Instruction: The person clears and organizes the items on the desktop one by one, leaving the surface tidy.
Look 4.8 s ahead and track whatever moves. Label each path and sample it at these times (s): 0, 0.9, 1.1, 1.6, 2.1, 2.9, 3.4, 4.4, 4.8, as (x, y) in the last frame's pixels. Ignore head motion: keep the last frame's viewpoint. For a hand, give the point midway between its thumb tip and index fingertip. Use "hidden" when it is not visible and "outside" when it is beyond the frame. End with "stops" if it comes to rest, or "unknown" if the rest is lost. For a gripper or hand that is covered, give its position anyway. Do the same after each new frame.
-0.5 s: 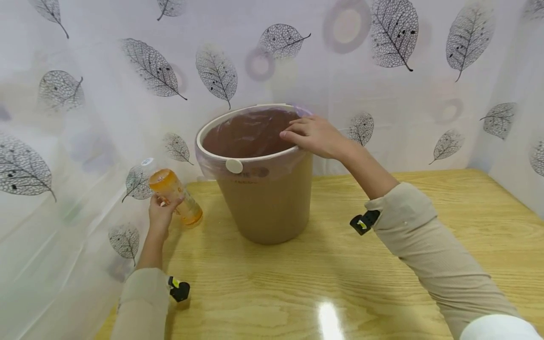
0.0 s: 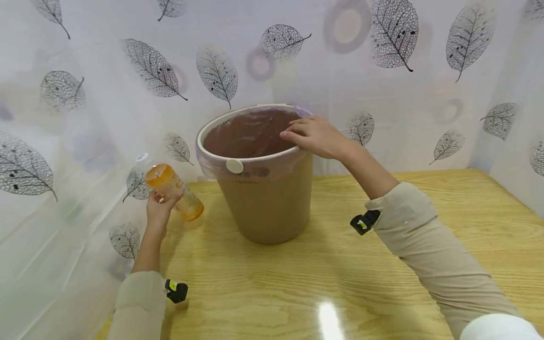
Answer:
plastic bottle with orange label: (173, 190) (171, 169) (167, 162) (154, 148) (136, 128) (124, 102) (146, 94) (190, 116) (230, 150)
left hand: (170, 188) (172, 168) (169, 163) (159, 149) (144, 130) (134, 101) (157, 95) (195, 118) (194, 117)

